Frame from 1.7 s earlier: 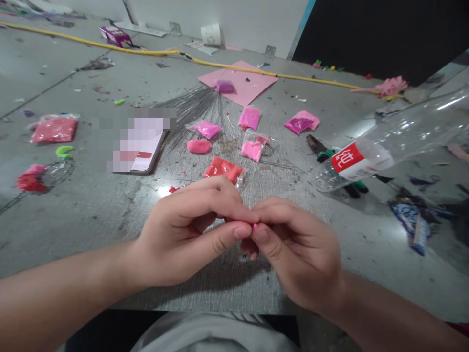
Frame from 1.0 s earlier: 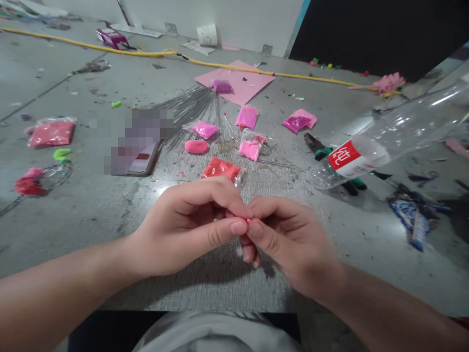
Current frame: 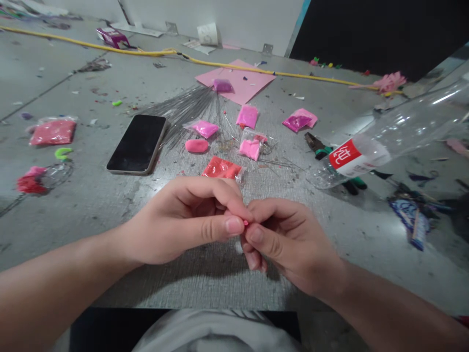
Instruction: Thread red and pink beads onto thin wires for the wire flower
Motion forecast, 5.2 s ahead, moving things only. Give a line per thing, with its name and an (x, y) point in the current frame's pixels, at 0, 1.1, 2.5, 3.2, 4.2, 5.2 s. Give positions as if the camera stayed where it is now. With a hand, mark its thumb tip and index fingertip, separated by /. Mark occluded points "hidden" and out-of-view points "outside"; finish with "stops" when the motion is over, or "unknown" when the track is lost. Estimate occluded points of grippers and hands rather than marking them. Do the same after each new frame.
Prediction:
pink clay lump: (196, 146) (196, 146) (196, 146) (226, 184) (219, 179) (190, 162)
short wire with red clay tip: (245, 224) (217, 192) (217, 192) hidden hidden hidden
left hand: (245, 230)/(254, 233) (201, 164)/(207, 157) unknown
right hand: (246, 231)/(248, 235) (275, 180)/(271, 197) (257, 188)/(259, 204) (251, 200)/(250, 192) (272, 197)/(270, 214) (249, 223)/(243, 220)

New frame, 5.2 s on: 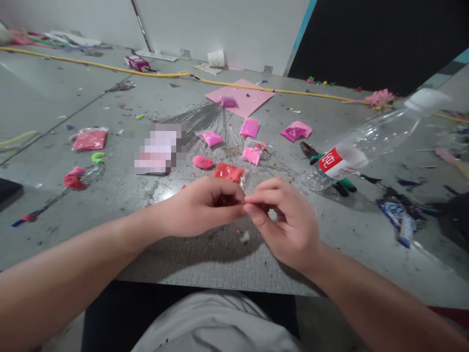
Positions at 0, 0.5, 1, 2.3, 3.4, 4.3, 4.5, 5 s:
short wire with red clay tip: hidden hidden hidden (232, 229) hidden (251, 208) stops
left hand: (250, 210)/(244, 215) (247, 214)/(242, 222) (245, 211)/(238, 218) (234, 231)/(239, 237) (239, 197)/(245, 193) (250, 213)/(262, 209) (251, 214)/(262, 209) (254, 216)/(263, 214)
right hand: (249, 208)/(244, 204) (248, 218)/(236, 214) (246, 212)/(236, 210) (255, 190)/(259, 194) (260, 217)/(241, 219) (249, 218)/(237, 227) (249, 219)/(239, 229) (250, 218)/(240, 230)

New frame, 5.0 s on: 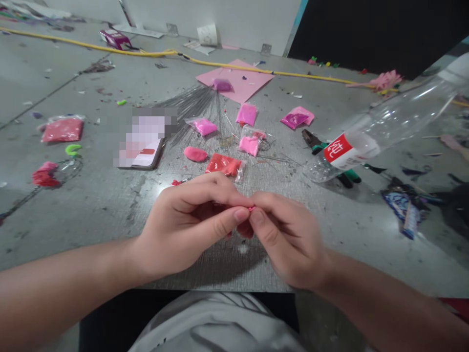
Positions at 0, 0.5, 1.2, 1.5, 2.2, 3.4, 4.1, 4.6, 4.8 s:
short wire with red clay tip: (251, 209) (251, 211) (251, 217) (251, 219) (253, 226) (250, 225) (253, 221) (226, 193) (219, 185)
left hand: (253, 218)/(264, 216) (251, 218)/(264, 217) (253, 219)/(254, 222) (251, 219)/(254, 219) (256, 232)/(261, 235) (255, 235)/(245, 235) (250, 224)/(255, 229) (232, 211)/(236, 219) (214, 157)/(220, 154)
right hand: (248, 220)/(237, 234) (248, 221)/(240, 240) (247, 226)/(246, 246) (246, 229)/(246, 249) (246, 236)/(252, 248) (245, 230)/(249, 239) (275, 194)/(265, 187) (267, 193)/(256, 190) (267, 188)/(255, 190)

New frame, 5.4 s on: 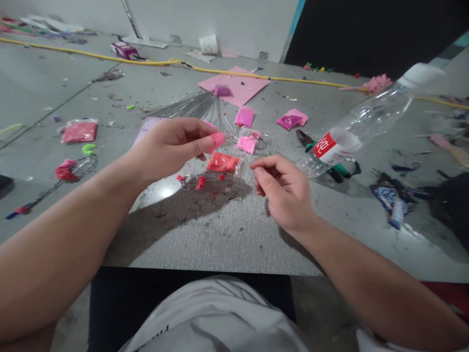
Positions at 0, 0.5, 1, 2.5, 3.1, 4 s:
pink clay lump: (214, 141) (223, 175) (192, 149) (123, 124) (117, 117) (197, 149)
left hand: (222, 141)/(220, 143) (235, 176)/(240, 182) (215, 141)/(203, 149) (124, 62)/(125, 120) (117, 69)/(122, 127) (217, 160)/(210, 158)
right hand: (257, 171)/(251, 172) (249, 182)/(245, 176) (272, 161)/(268, 164) (307, 147)/(293, 154) (279, 181)/(275, 179) (284, 197)/(278, 197)

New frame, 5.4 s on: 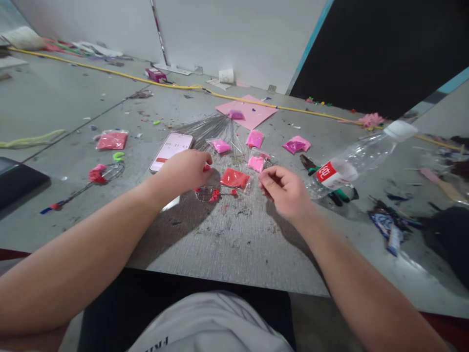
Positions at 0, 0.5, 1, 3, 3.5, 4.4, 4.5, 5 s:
left hand: (211, 173)/(209, 170) (252, 196)/(250, 199) (257, 197)/(243, 208) unknown
right hand: (258, 175)/(260, 183) (248, 200)/(246, 201) (254, 206)/(240, 197) (252, 191)/(255, 197) (250, 194)/(253, 201) (246, 198)/(249, 207) stops

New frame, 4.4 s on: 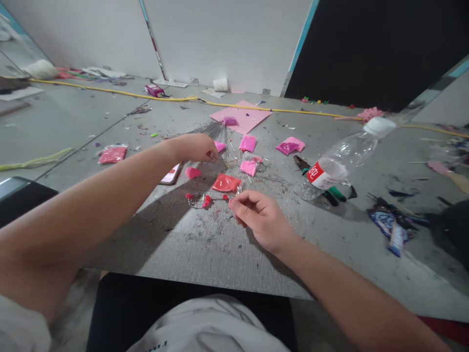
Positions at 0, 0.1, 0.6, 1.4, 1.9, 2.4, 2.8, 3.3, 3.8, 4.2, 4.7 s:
thin metal wire: hidden hidden hidden hidden (228, 163) (235, 189) (235, 195) (234, 199) (234, 203) (232, 203) (230, 200)
tiny pink clay bit: (229, 203) (229, 203) (229, 204) (228, 206) (229, 206) (241, 203) (239, 202) (236, 204) (235, 205) (234, 219) (232, 220)
left hand: (211, 160)/(218, 161) (209, 158)/(216, 161) (215, 159)/(219, 161) (215, 162)/(217, 161) (218, 161)/(217, 162) (231, 174)/(228, 181) (235, 190)/(232, 197) (235, 194)/(229, 203) (235, 196)/(224, 208) (235, 198)/(226, 211) (234, 193)/(226, 205)
right hand: (228, 203)/(233, 212) (228, 203)/(233, 212) (228, 203)/(232, 213) (228, 206)/(231, 216) (228, 205)/(232, 214) (245, 207)/(240, 212) (244, 204)/(238, 209) (242, 203)/(237, 210) (238, 211)/(234, 215) (237, 221)/(224, 209) (237, 222)/(220, 204)

